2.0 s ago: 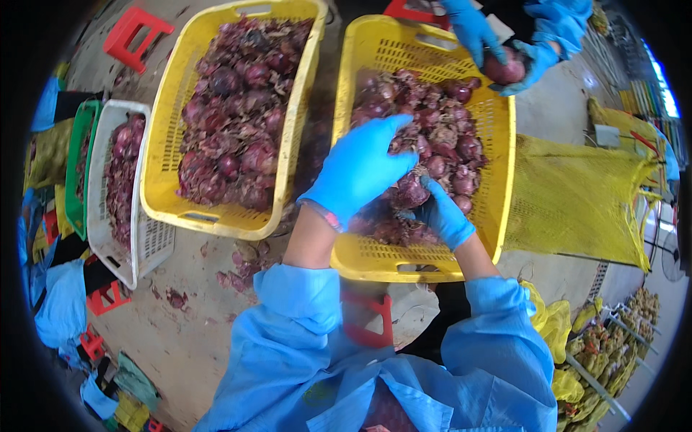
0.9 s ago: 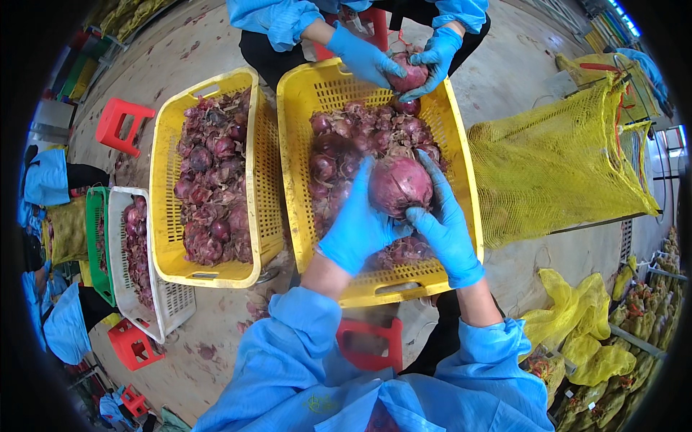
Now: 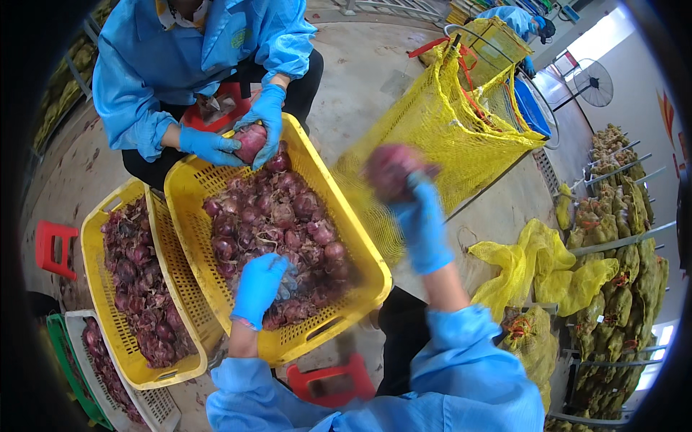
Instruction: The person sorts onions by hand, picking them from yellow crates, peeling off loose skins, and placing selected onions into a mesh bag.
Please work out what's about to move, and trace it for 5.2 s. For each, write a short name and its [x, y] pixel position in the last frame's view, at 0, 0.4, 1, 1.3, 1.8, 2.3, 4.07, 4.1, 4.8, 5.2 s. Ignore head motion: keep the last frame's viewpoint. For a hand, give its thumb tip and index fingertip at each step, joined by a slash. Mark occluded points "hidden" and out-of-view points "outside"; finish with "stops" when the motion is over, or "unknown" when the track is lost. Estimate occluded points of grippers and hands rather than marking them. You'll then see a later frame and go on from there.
large red onion: [394, 172] [502, 112] hidden hidden hidden hidden hidden hidden hidden hidden
small pale red onion: hidden hidden hidden hidden [294, 257] [284, 256] [145, 322] stops
left hand: [284, 259]/[288, 265] [289, 268]/[276, 254] [247, 260]/[231, 248] [238, 261]/[220, 249] [257, 278]/[247, 247] [275, 279]/[263, 239] [173, 245]/[172, 229] [174, 244]/[174, 228] [283, 260]/[270, 225] [243, 231]/[273, 221]
right hand: [414, 177]/[400, 163] [506, 102]/[520, 92] [340, 259]/[344, 242] [334, 258]/[340, 241] [297, 245]/[290, 245] [269, 269]/[271, 241] [318, 242]/[316, 230] [333, 240]/[327, 228] [292, 247]/[288, 223] [321, 231]/[314, 208]

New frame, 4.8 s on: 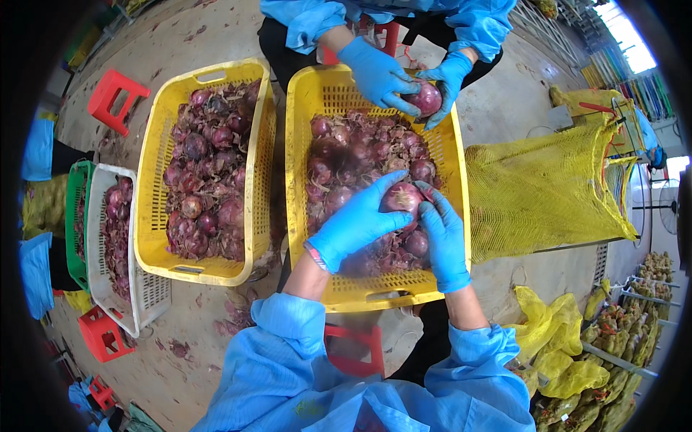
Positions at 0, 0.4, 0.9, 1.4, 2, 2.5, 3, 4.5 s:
red onion: [402, 202] [403, 191] [407, 201] [405, 207] [401, 204] [403, 188] [404, 194] [560, 199]
left hand: [414, 217]/[408, 176] [382, 168]/[411, 173] [396, 178]/[411, 184] [396, 182]/[411, 185] [390, 178]/[414, 180] [383, 176]/[397, 175] [392, 182]/[403, 180] [400, 209]/[404, 202]
right hand: [419, 208]/[422, 183] [450, 207]/[454, 183] [425, 220]/[434, 197] [431, 208]/[431, 202] [474, 189]/[467, 188] [394, 220]/[430, 175] [417, 216]/[429, 190] [576, 202]/[565, 184]

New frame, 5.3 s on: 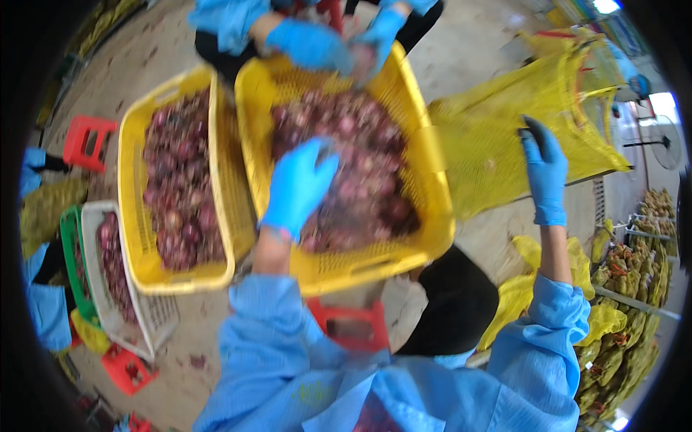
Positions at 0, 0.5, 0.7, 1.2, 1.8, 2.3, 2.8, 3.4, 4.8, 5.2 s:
large red onion: hidden hidden hidden [365, 171] [363, 165] [425, 149] [596, 109] hidden hidden hidden
red onion: hidden hidden hidden hidden hidden hidden hidden hidden [363, 155] [308, 164]
left hand: [336, 157]/[330, 144] [307, 165]/[299, 151] [307, 169]/[299, 155] [367, 182]/[358, 147] [355, 158]/[362, 136] [348, 162]/[356, 165] [350, 193]/[338, 168] [290, 157]/[272, 145] [363, 169]/[357, 124] [290, 147]/[301, 145]
right hand: [516, 137]/[522, 119] [400, 214]/[406, 190] [391, 218]/[403, 199] [378, 186]/[380, 151] [373, 181]/[379, 140] [447, 156]/[429, 132] [596, 87]/[617, 86] [323, 196]/[323, 174] [377, 173]/[381, 133] [378, 187]/[375, 160]

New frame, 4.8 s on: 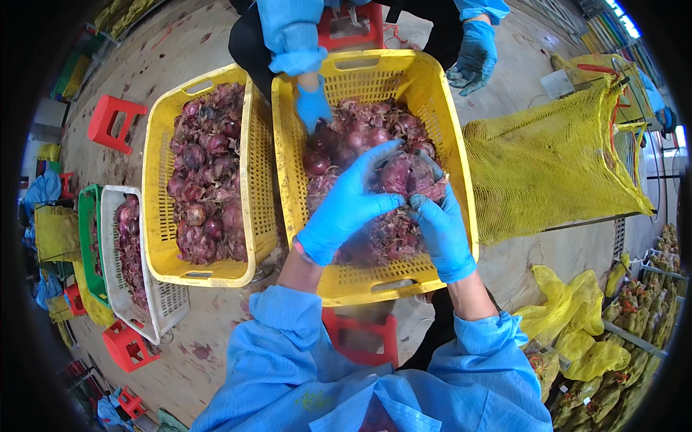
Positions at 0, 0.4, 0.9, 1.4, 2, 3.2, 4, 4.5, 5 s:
red onion: [403, 178] [343, 179] hidden hidden hidden hidden hidden hidden hidden
large red onion: hidden hidden hidden hidden hidden hidden [371, 217] [408, 211] [399, 196]
left hand: [402, 194]/[401, 146] [328, 159]/[339, 158] [330, 197]/[323, 185] [326, 211]/[319, 195] [332, 213]/[315, 200] [341, 231]/[341, 206] [369, 244]/[362, 192] [418, 248]/[402, 170] [408, 217]/[395, 170]
right hand: [414, 198]/[422, 157] [413, 212]/[412, 183] [424, 224]/[432, 203] [443, 232]/[453, 211] [443, 236]/[451, 218] [445, 230]/[455, 211] [409, 241]/[409, 196] [404, 235]/[425, 178] [411, 216]/[415, 176]

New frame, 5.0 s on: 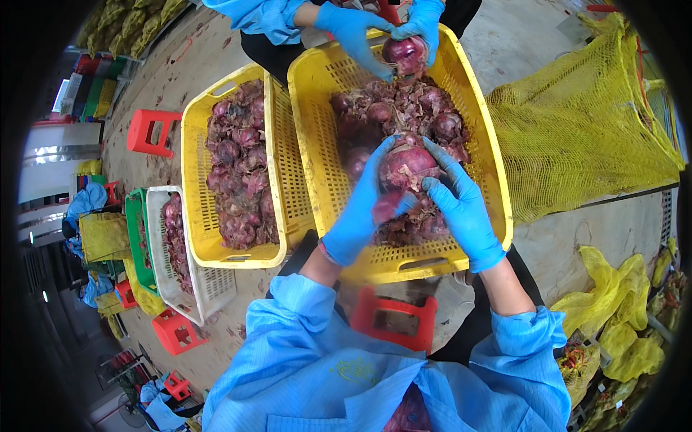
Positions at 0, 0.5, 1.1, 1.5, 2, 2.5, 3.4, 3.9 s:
large red onion: [408, 167] [390, 169] [381, 169] [390, 173] [384, 173] [366, 164] [378, 169] [379, 170]
left hand: [414, 188]/[402, 141] [373, 158]/[385, 142] [385, 165]/[378, 145] [375, 161]/[384, 148] [362, 156]/[380, 149] [333, 151]/[363, 144] [353, 153]/[378, 149] [351, 155]/[371, 147]
right hand: [422, 187]/[426, 146] [419, 184]/[422, 158] [404, 187]/[395, 160] [423, 173]/[418, 164] [420, 180]/[418, 136] [437, 179]/[428, 167] [415, 176]/[420, 169] [421, 187]/[436, 133]

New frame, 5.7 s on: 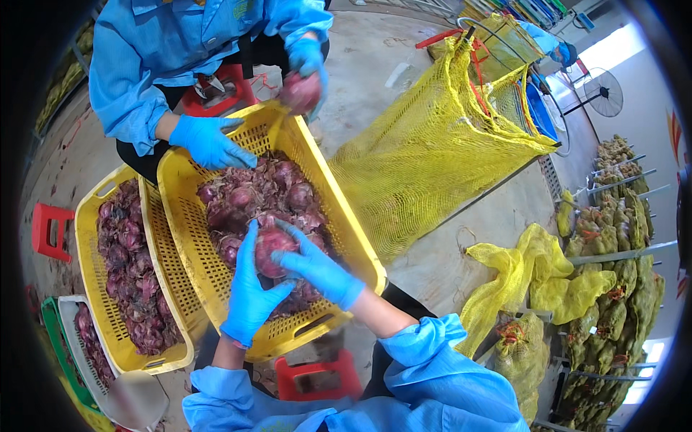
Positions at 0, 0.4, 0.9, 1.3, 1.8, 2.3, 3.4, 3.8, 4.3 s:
large red onion: [275, 252] [252, 246] [254, 242] [266, 250] [485, 110] hidden hidden hidden hidden
small red onion: hidden hidden hidden hidden hidden hidden [266, 300] [293, 315] [314, 345]
left hand: [288, 279]/[255, 221] [224, 242]/[245, 226] [223, 241]/[246, 225] [249, 250]/[261, 234] [284, 263]/[293, 253] [283, 275]/[275, 257] [276, 319]/[250, 268] [293, 332]/[277, 300] [278, 342]/[278, 330]
right hand: [279, 255]/[279, 220] [283, 255]/[279, 227] [276, 275]/[285, 267] [273, 290]/[275, 221] [465, 125]/[502, 90] [387, 240]/[387, 220] [273, 292]/[258, 274] [284, 321]/[290, 296] [334, 342]/[313, 329]

